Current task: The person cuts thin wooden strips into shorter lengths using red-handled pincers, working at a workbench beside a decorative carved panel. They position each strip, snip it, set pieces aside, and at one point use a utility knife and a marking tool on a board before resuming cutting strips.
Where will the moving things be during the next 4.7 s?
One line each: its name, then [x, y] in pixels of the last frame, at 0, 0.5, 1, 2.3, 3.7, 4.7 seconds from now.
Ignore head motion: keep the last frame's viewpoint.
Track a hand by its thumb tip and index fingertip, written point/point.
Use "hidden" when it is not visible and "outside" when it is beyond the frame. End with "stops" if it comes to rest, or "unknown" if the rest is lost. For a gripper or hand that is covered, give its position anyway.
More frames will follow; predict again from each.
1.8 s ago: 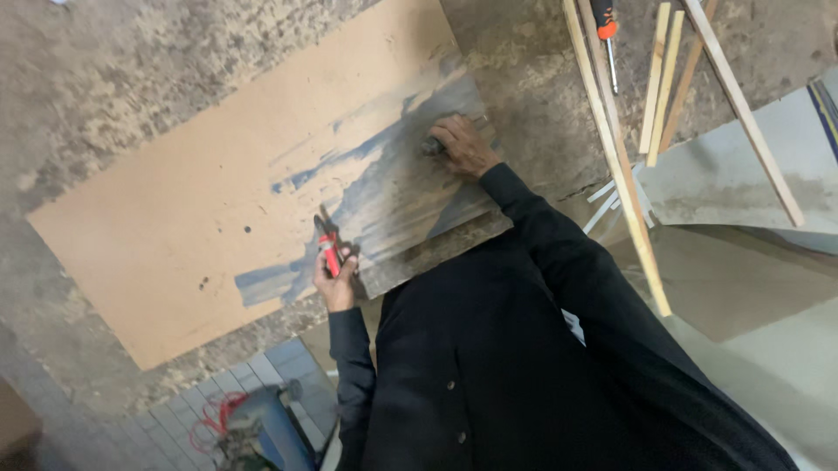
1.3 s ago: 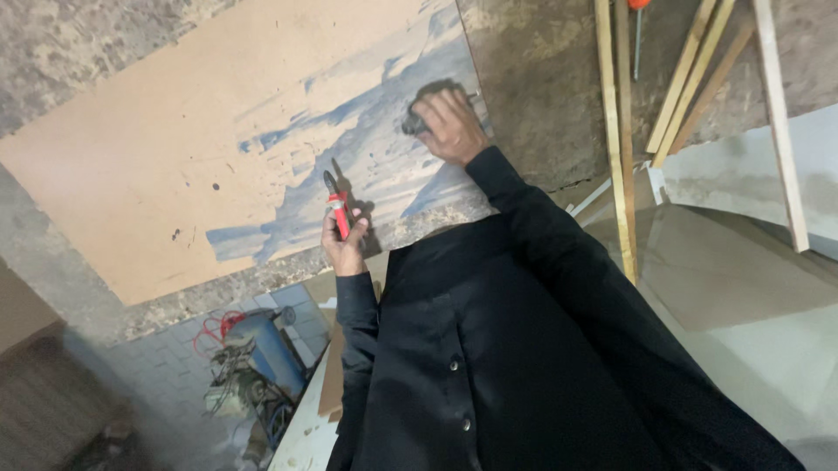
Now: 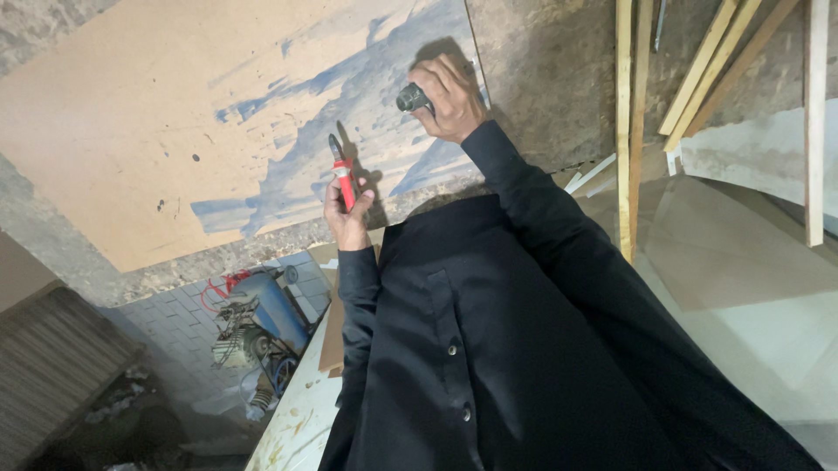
red-handled pincers: [343, 174] [339, 159] [294, 172] [311, 155] [316, 149] [398, 130]
left hand: [370, 190]/[350, 173] [369, 192]/[343, 156] [353, 166]/[293, 136] [376, 172]/[331, 148] [379, 162]/[360, 147] [394, 150]/[376, 121]
right hand: [409, 101]/[405, 69] [405, 106]/[406, 73] [407, 109]/[411, 78] [397, 114]/[400, 79] [421, 114]/[404, 85] [417, 109]/[404, 79]

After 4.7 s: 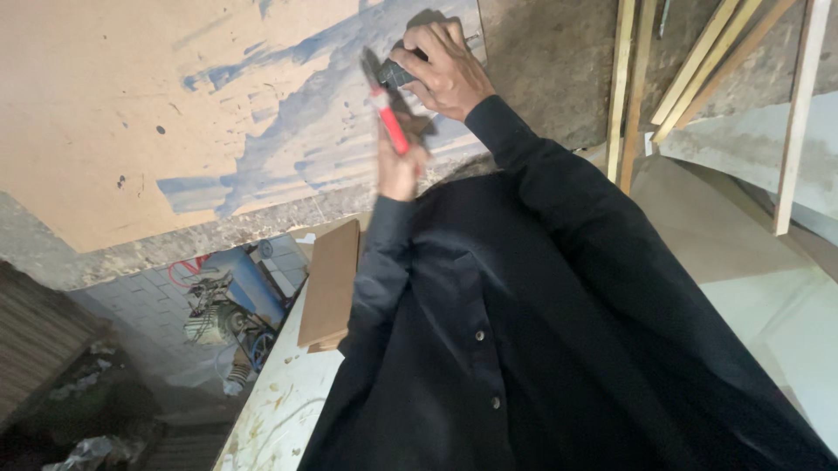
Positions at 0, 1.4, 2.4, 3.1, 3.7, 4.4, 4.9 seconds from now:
red-handled pincers: [385, 110] [380, 101] [305, 79] stops
black-handled screwdriver: [398, 72] [402, 64] [430, 50] [436, 57] [434, 48] [402, 39] [399, 60]
left hand: [379, 130]/[359, 97] [403, 142]/[394, 109] [435, 62]/[425, 21] [457, 54]/[442, 29] [455, 50]/[436, 20] [405, 60]/[393, 12] [347, 117]/[309, 82]
right hand: [404, 85]/[390, 53] [408, 83]/[395, 50] [457, 73]/[485, 37] [453, 78]/[482, 37] [452, 73]/[481, 34] [407, 65]/[402, 28] [405, 75]/[401, 37]

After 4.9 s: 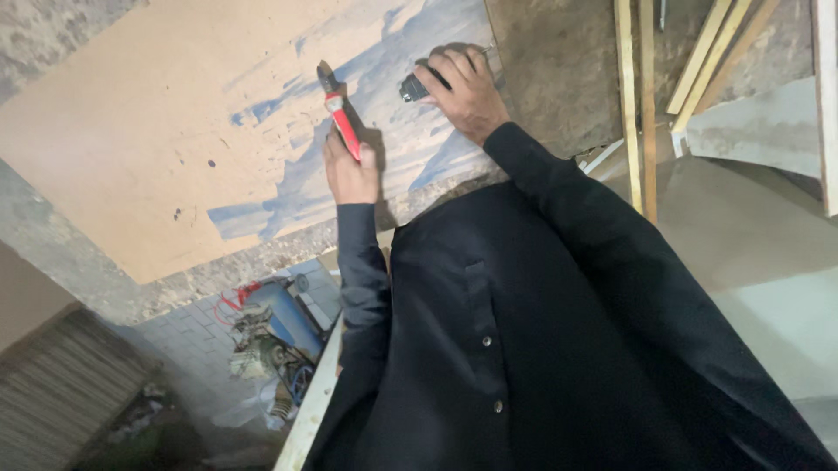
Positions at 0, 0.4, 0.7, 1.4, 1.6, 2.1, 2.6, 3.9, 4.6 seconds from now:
red-handled pincers: [337, 109] [288, 190] [308, 165] [406, 125] [353, 100] [342, 59] [343, 59] [342, 57] [363, 55]
black-handled screwdriver: [418, 86] [411, 83] [415, 81] [421, 80] [423, 82] [429, 90] [454, 99] outside [600, 3]
short pale wooden strip: hidden hidden hidden hidden hidden hidden hidden [569, 11] [545, 0]
left hand: [373, 144]/[337, 116] [342, 161]/[339, 157] [367, 151]/[352, 143] [427, 143]/[390, 121] [405, 117]/[360, 104] [375, 68]/[324, 64] [376, 69]/[328, 67] [374, 68]/[326, 63] [516, 68]/[498, 39]
right hand: [424, 100]/[418, 66] [437, 92]/[424, 64] [438, 91]/[424, 61] [440, 91]/[427, 61] [429, 100]/[424, 60] [438, 102]/[428, 70] [463, 92]/[459, 82] outside outside

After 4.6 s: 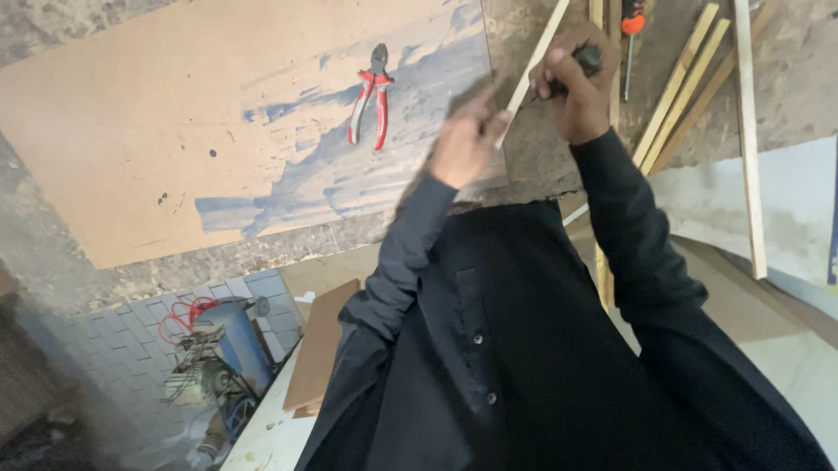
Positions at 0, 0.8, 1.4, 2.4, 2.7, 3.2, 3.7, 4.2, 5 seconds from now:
red-handled pincers: [375, 89] [375, 89] [375, 89] [375, 89] [375, 89] [375, 89] [377, 84] [358, 161] [368, 157]
black-handled screwdriver: [576, 67] [586, 134] [536, 172] [522, 153] [539, 139] [564, 116] stops
short pale wooden strip: [533, 68] [546, 65] [518, 49] [419, 48] [410, 100] [425, 136] [432, 139] stops
left hand: [503, 120]/[491, 95] [512, 127]/[512, 112] [474, 124]/[479, 104] [380, 132]/[397, 114] [396, 150]/[405, 145] [403, 155]/[390, 133] [389, 115]/[373, 89] [351, 177]/[350, 173] [358, 172]/[355, 166]
right hand: [559, 61]/[563, 67] [565, 115]/[561, 124] [509, 161]/[513, 157] [495, 150]/[498, 137] [483, 126]/[484, 90] [459, 129]/[446, 106] [482, 133]/[458, 124] stops

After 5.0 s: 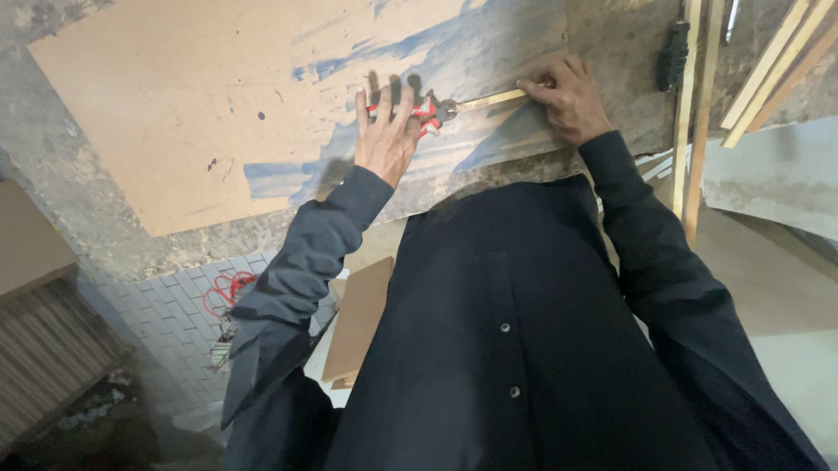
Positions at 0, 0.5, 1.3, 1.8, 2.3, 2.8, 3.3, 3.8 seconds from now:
left hand: [410, 133]/[406, 127] [426, 123]/[422, 105] [426, 149]/[420, 141] [425, 155]/[413, 120] [455, 162]/[447, 145] [415, 156]/[412, 130] [429, 129]/[421, 122] [421, 134]/[416, 130]
right hand: [546, 93]/[522, 83] [542, 97]/[522, 83] [523, 92]/[523, 76] [526, 95]/[526, 80] stops

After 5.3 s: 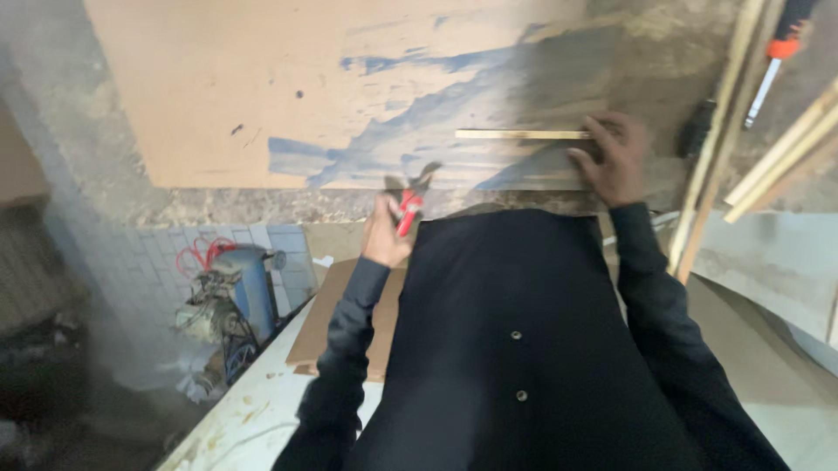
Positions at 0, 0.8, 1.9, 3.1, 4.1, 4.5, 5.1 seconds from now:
red-handled pincers: [412, 200] [359, 239] [492, 135] stops
short pale wooden strip: [526, 135] [517, 123] [522, 150] stops
left hand: [403, 229]/[393, 207] [363, 247]/[366, 234] [478, 144]/[479, 137] [473, 142]/[470, 135] [469, 143]/[467, 135] [480, 139]/[476, 128] [474, 148]/[465, 143]
right hand: [573, 154]/[586, 122] [580, 140]/[581, 130] [526, 157]/[527, 144] stops

